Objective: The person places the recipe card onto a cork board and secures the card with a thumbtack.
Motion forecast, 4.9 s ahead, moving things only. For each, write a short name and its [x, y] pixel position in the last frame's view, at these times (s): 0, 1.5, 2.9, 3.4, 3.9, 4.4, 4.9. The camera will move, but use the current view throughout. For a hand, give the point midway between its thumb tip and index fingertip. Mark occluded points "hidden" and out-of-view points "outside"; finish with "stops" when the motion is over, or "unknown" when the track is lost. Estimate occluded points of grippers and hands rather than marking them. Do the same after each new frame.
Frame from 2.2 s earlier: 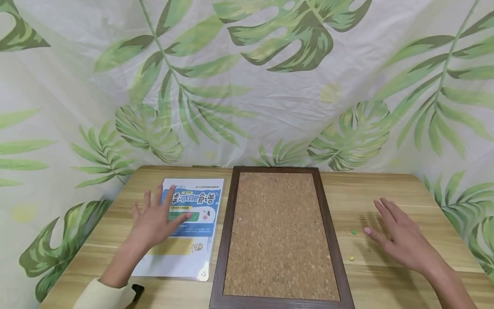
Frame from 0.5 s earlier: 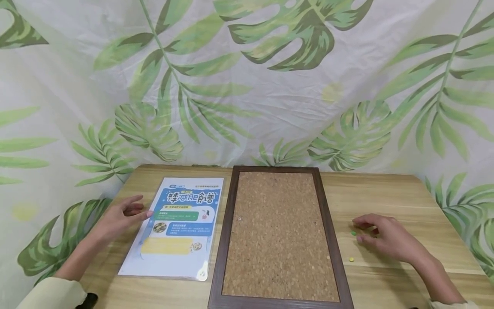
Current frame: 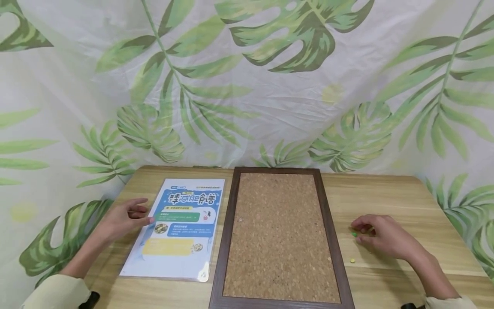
laminated recipe card: [182, 227] [184, 223] [207, 212] [237, 216] [257, 224] [273, 226] [278, 229]
left hand: [144, 209] [144, 209] [161, 200] [191, 202] [214, 205] [228, 209] [233, 215]
right hand: [342, 233] [341, 234] [335, 222] [326, 218] [316, 215] [309, 212] [291, 211]

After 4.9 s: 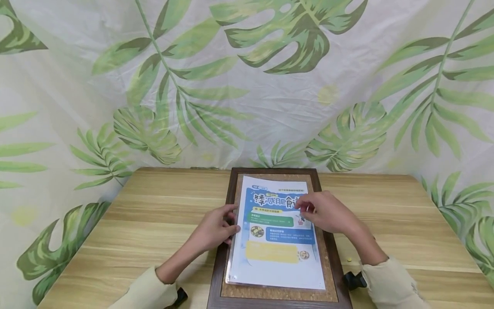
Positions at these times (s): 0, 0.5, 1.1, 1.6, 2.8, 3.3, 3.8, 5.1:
right hand: [288, 211] [271, 208] [265, 201] [255, 197] [243, 185] [238, 183] [236, 180] [235, 178]

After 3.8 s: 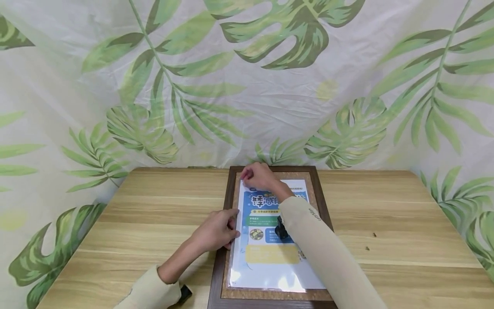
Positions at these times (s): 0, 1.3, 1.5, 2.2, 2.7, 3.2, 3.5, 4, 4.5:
right hand: [234, 180] [234, 177] [234, 177] [249, 183] [264, 188] [280, 193] [288, 198] [300, 203] [310, 209]

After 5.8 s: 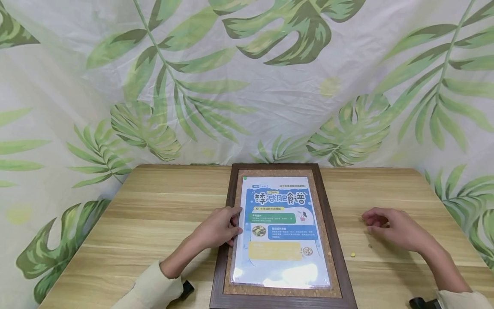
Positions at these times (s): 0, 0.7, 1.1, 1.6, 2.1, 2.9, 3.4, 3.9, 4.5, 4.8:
right hand: [353, 224] [362, 231] [363, 230] [360, 232] [354, 229] [336, 220] [321, 212] [308, 205] [298, 197] [295, 192]

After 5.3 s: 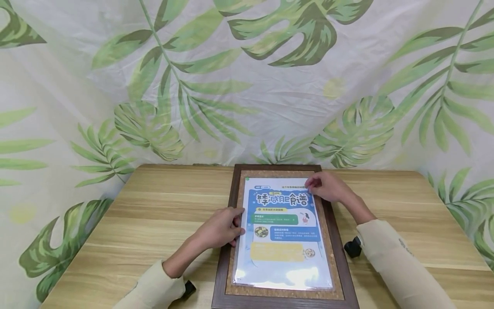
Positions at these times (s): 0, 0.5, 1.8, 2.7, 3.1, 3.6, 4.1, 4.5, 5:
right hand: [298, 187] [297, 181] [296, 176] [297, 177] [297, 177] [300, 183] [307, 191] [311, 203] [317, 217]

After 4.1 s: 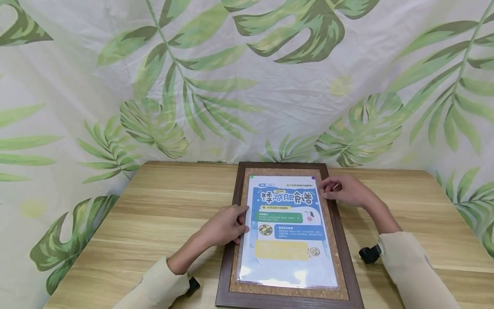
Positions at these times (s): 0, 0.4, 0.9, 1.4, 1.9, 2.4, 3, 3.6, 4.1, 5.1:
yellow thumbtack: [360, 257] [360, 257] [360, 257] [360, 257] [360, 257] [360, 257] [362, 264] [360, 266] [355, 271] hidden
right hand: [312, 190] [316, 202] [322, 216] [332, 229] [340, 241] [347, 249] [349, 262] [348, 266] [342, 269] [310, 269]

